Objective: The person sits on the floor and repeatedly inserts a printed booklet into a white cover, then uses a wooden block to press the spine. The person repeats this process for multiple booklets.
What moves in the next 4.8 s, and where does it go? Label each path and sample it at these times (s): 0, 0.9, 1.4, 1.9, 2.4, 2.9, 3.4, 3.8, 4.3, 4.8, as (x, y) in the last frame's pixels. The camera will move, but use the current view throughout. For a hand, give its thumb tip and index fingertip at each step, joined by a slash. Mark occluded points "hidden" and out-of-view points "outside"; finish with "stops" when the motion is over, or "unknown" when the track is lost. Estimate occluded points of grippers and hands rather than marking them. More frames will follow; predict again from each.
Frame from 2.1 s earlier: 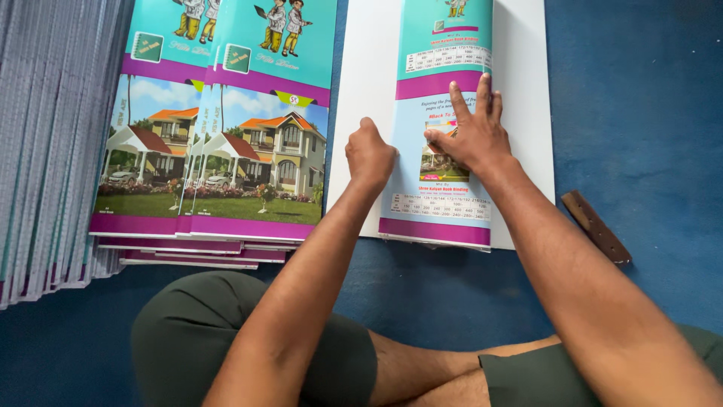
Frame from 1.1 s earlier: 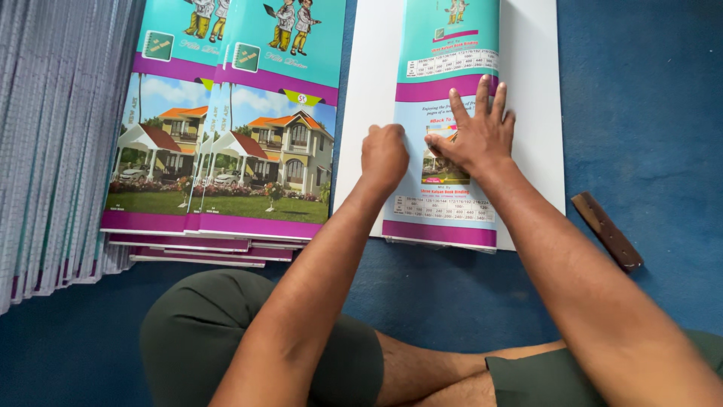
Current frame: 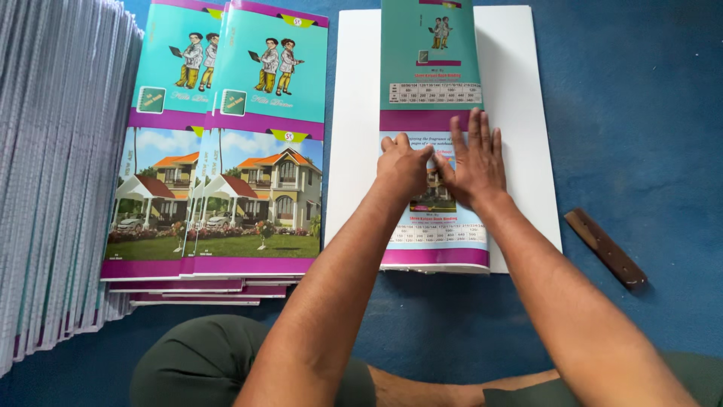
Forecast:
dark brown wooden block: (606, 249) (606, 249) (606, 249) (596, 211) (513, 154) (499, 151) (493, 100) (486, 72) (485, 40) (484, 17)
left hand: (417, 176)/(432, 148) (414, 182)/(429, 148) (415, 181)/(428, 144) (411, 183)/(427, 142) (421, 183)/(428, 145) (420, 176)/(427, 143) (420, 176)/(425, 148) (420, 172)/(428, 151) (416, 182)/(424, 162) (418, 189)/(420, 166)
right hand: (435, 155)/(458, 114) (490, 150)/(489, 135) (585, 228)/(589, 209) (569, 200)/(576, 188) (502, 154)/(491, 132) (496, 156)/(476, 136) (488, 107)/(474, 94) (482, 81)/(470, 65) (477, 53)/(477, 30) (477, 29)/(482, 6)

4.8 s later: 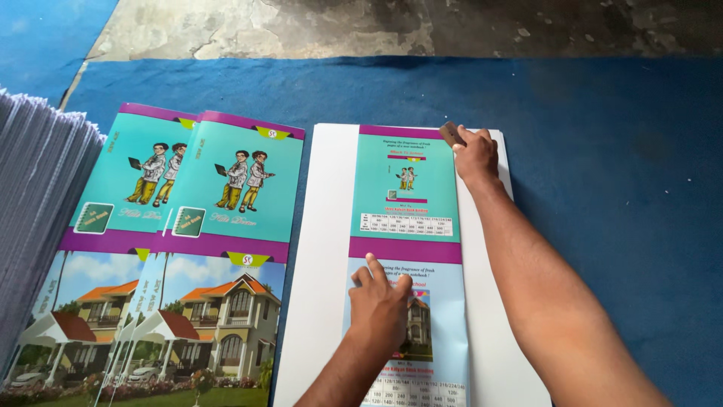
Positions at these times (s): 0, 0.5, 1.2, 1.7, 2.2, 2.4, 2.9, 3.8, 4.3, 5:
dark brown wooden block: (462, 145) (463, 157) (464, 212) (469, 259) (469, 307) (470, 326) (474, 368) (522, 378) (578, 364) (597, 377)
left hand: (397, 312)/(400, 285) (398, 312)/(403, 283) (393, 309)/(403, 275) (396, 307)/(404, 267) (400, 298)/(404, 258) (400, 294)/(404, 254) (403, 297)/(406, 254) (406, 300)/(409, 291) (475, 350)/(444, 291) (440, 333)/(432, 309)
right hand: (456, 145)/(460, 125) (456, 157)/(458, 136) (456, 214)/(451, 191) (457, 257)/(449, 231) (460, 305)/(447, 278) (462, 323)/(444, 297) (468, 364)/(447, 339) (500, 364)/(483, 330) (565, 341)/(566, 330) (510, 330)/(522, 305)

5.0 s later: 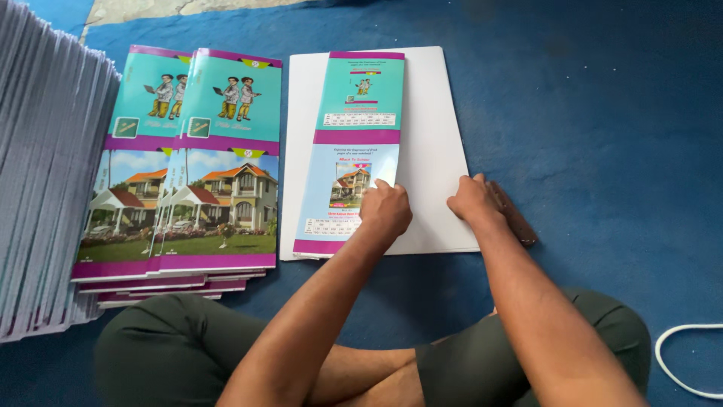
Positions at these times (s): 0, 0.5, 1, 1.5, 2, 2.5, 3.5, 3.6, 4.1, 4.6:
teal and purple printed booklet: (356, 141) (342, 129) (299, 126) (248, 132) (233, 144) (232, 148) stops
left hand: (398, 206)/(391, 191) (365, 185)/(367, 177) (284, 164)/(287, 145) (209, 177)/(214, 141) (191, 190)/(189, 161) (211, 211)/(195, 178) (296, 197)/(286, 187) (296, 187)/(280, 180) (291, 193)/(284, 180) (316, 198)/(304, 177)
right hand: (453, 200)/(463, 184) (448, 200)/(460, 187) (456, 198)/(462, 191) (455, 202)/(463, 194) (454, 203)/(473, 187) (455, 205)/(475, 197) (459, 180)/(462, 171) (460, 178)/(461, 169) (463, 180)/(466, 167) (469, 152)/(471, 148)

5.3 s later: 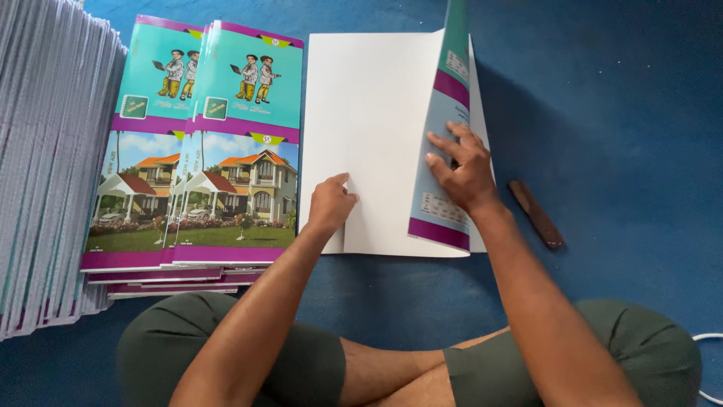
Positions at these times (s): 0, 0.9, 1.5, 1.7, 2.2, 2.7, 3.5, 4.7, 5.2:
teal and purple printed booklet with white inner pages: (435, 138) (412, 124) (401, 122) (400, 120) (403, 128) (402, 132) (400, 134) (397, 136) (398, 142)
left hand: (357, 197)/(345, 173) (359, 178)/(351, 167) (369, 165)/(364, 174) (369, 164)/(364, 173) (364, 178)/(352, 184) (361, 181)/(343, 173) (347, 178)/(342, 167) (386, 173)/(392, 140) (389, 159)/(391, 146)
right hand: (429, 158)/(431, 137) (393, 184)/(385, 162) (382, 167)/(382, 146) (396, 145)/(409, 106) (394, 155)/(413, 113) (389, 160)/(409, 118) (385, 162)/(405, 121) (400, 147)/(409, 108) (396, 150)/(413, 113)

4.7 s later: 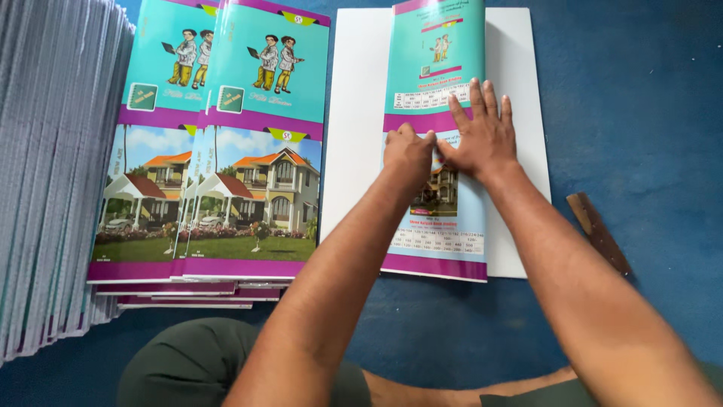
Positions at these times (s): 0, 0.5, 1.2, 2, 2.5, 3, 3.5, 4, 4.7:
dark brown wooden block: (600, 235) (600, 235) (600, 235) (601, 236) (594, 219) (508, 165) (498, 153) (493, 108) (490, 59)
left hand: (422, 169)/(430, 132) (425, 154)/(428, 139) (429, 178)/(428, 143) (431, 186)/(426, 137) (426, 187)/(424, 135) (426, 186)/(425, 135) (423, 184)/(424, 143) (425, 174)/(429, 141) (427, 177)/(426, 145)
right hand: (439, 141)/(453, 96) (435, 145)/(456, 102) (441, 137)/(462, 101) (570, 202)/(582, 196) (565, 215)/(578, 200) (501, 167)/(480, 142) (490, 159)/(471, 138) (487, 116)/(471, 97) (485, 72)/(478, 48)

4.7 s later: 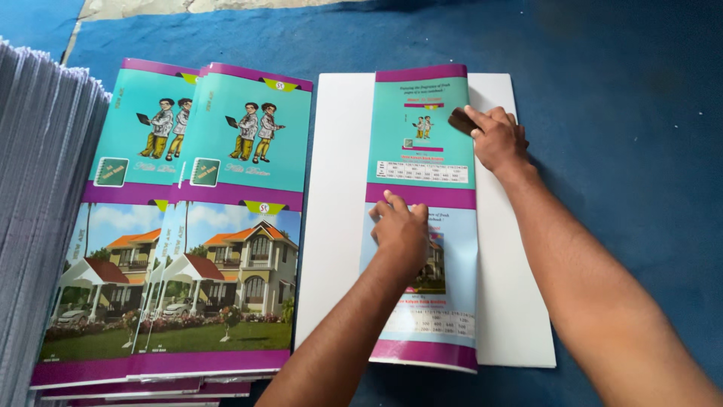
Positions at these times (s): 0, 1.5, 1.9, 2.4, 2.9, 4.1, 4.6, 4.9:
dark brown wooden block: (476, 130) (476, 129) (472, 165) (471, 213) (470, 260) (478, 319) (554, 274) (581, 274)
left hand: (417, 240)/(415, 206) (413, 245)/(415, 206) (421, 244)/(416, 201) (416, 238)/(413, 195) (416, 237)/(414, 190) (415, 236)/(411, 224) (487, 287)/(451, 232) (461, 275)/(450, 227)
right hand: (473, 132)/(464, 109) (470, 131)/(468, 104) (463, 166)/(457, 137) (468, 215)/(457, 188) (471, 266)/(451, 240) (486, 323)/(456, 305) (545, 265)/(537, 245) (575, 260)/(574, 254)

